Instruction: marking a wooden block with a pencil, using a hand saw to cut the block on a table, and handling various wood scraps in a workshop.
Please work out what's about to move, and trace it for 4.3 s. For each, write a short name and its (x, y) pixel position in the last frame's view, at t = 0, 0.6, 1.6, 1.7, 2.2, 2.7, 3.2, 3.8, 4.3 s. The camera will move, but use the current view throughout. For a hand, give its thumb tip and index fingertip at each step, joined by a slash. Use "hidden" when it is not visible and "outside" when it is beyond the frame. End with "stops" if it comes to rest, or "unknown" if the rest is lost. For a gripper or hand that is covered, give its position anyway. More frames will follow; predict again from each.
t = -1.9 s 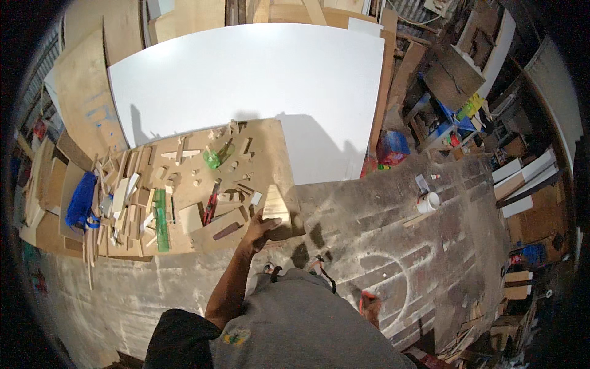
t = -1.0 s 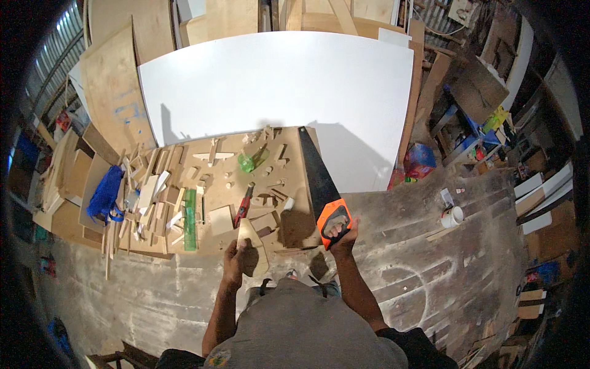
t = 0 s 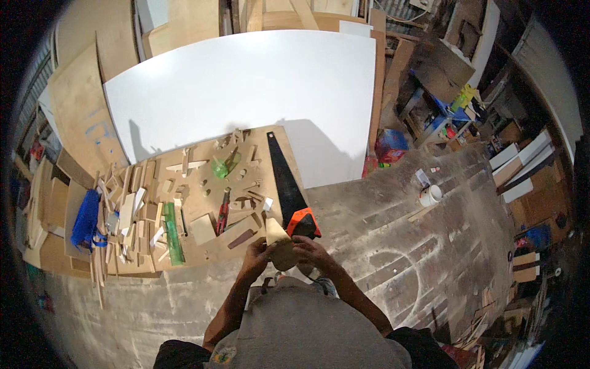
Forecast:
tapered wooden block: (279, 245) (344, 260) (363, 275) (367, 270) (341, 199) (273, 244) (232, 267) (211, 254) (220, 256)
right hand: (296, 247)/(294, 241) (347, 265)/(349, 262) (365, 284)/(368, 283) (370, 280)/(373, 277) (351, 204)/(346, 199) (284, 249)/(285, 239) (245, 270)/(246, 258) (220, 262)/(217, 250) (221, 246)/(222, 246)

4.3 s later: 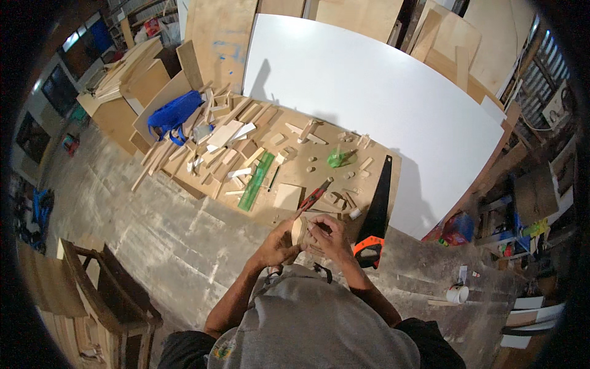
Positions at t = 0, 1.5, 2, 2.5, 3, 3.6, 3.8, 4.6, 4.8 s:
tapered wooden block: (301, 232) (262, 226) (250, 202) (249, 205) (246, 205) (254, 197) (270, 203) (263, 208) (263, 208)
left hand: (303, 247)/(302, 214) (272, 235)/(263, 217) (246, 188)/(254, 181) (251, 190)/(258, 183) (249, 190)/(256, 191) (257, 184)/(257, 188) (262, 190)/(264, 191) (261, 192)/(265, 177) (262, 192)/(264, 176)
right hand: (310, 225)/(309, 226) (393, 356)/(397, 364) (257, 196)/(262, 195) (261, 196)/(264, 200) (281, 204)/(285, 204) (253, 216)/(262, 202) (273, 215)/(284, 206) stops

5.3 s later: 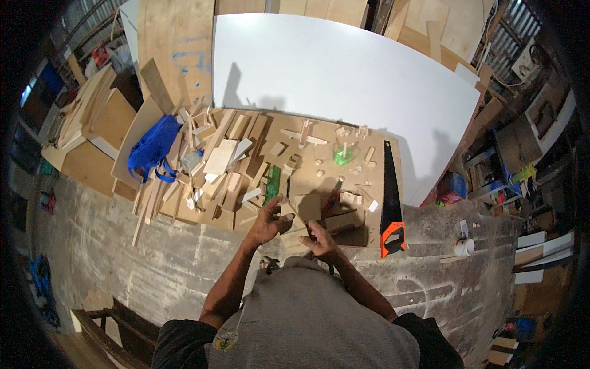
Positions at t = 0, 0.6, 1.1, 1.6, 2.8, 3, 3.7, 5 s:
tapered wooden block: (293, 231) (307, 221) (311, 223) (306, 222) (307, 217) (307, 217) (287, 222) (300, 208)
left hand: (292, 216)/(288, 203) (307, 223)/(308, 219) (312, 225)/(313, 213) (304, 228)/(305, 212) (290, 208)/(304, 211) (306, 223)/(306, 213) (287, 227)/(286, 221) (295, 224)/(293, 205)
right hand: (301, 238)/(308, 224) (314, 229)/(318, 221) (319, 208)/(320, 194) (328, 200)/(321, 200) (318, 202)/(318, 198) (313, 205)/(318, 195) (310, 212)/(317, 209) (298, 209)/(301, 199)

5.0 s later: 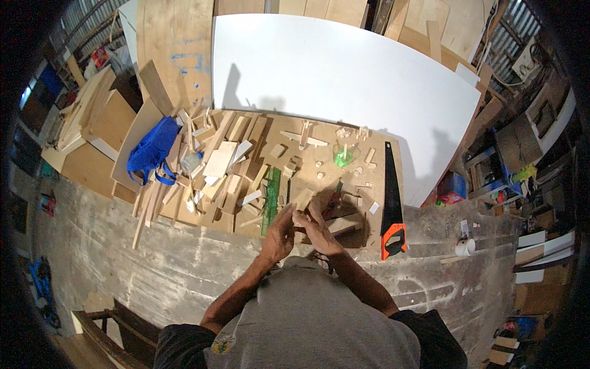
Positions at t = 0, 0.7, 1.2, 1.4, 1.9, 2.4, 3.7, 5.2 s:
tapered wooden block: (301, 210) (295, 210) (305, 225) (311, 235) (336, 225) (361, 237) (279, 221) (378, 214)
left hand: (296, 227)/(293, 207) (289, 228)/(287, 217) (294, 240)/(295, 224) (298, 246)/(302, 230) (332, 234)/(329, 215) (357, 230)/(353, 219) (272, 220)/(272, 206) (371, 210)/(368, 200)
right hand: (299, 211)/(301, 201) (311, 206)/(308, 206) (311, 225)/(323, 204) (318, 227)/(333, 207) (335, 245)/(341, 233) (355, 259)/(364, 233) (295, 235)/(291, 232) (408, 237)/(408, 236)

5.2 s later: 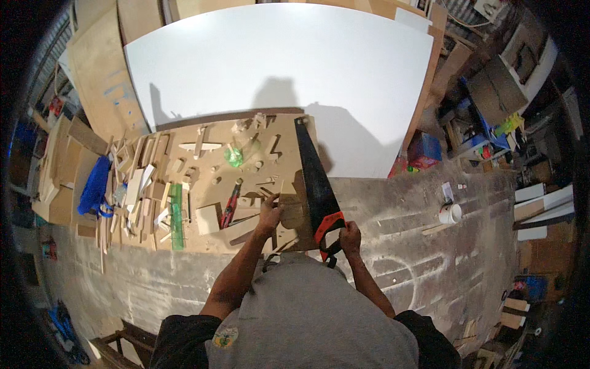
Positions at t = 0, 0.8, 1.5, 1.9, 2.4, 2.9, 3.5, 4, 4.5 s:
tapered wooden block: (289, 210) (300, 207) stops
hand saw with orange handle: (319, 189) (337, 185) (338, 186) (338, 188) (336, 190) (323, 187) (337, 195) (335, 209) (326, 189)
left hand: (284, 206)/(282, 194) (307, 227)/(297, 202) (292, 224)/(288, 212) (294, 229)/(288, 217) (305, 225)/(299, 202) (261, 233)/(256, 222) (217, 251)/(215, 260) (226, 245)/(222, 250) (288, 237)/(285, 223)
right hand: (343, 229)/(345, 227) (360, 224)/(359, 224) (355, 224)/(354, 225) (354, 225)/(353, 226) (352, 227)/(352, 228) (340, 225)/(339, 225) (352, 229)/(348, 235) (348, 245)/(344, 250) (345, 220)/(342, 226)

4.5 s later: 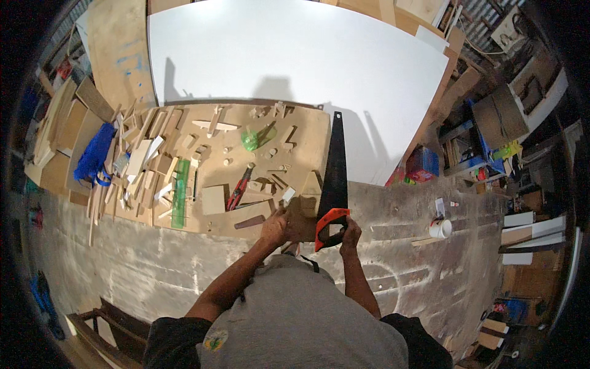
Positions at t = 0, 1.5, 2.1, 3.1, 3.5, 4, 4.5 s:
tapered wooden block: (311, 195) (300, 203) (270, 188) (243, 230) (260, 184) (233, 187) (185, 177)
hand saw with orange handle: (334, 184) (329, 179) (317, 179) (310, 181) stops
left hand: (292, 227)/(290, 213) (307, 215)/(290, 187) (281, 211)/(258, 183) (212, 217)/(230, 194) (248, 214)/(249, 205) (231, 198)/(233, 195) (182, 186)/(186, 184)
right hand: (349, 216)/(345, 222) (347, 205)/(343, 215) (329, 209)/(330, 218) (254, 215)/(254, 209) (264, 208)/(263, 198) (250, 211)/(252, 204) (192, 204)/(194, 198)

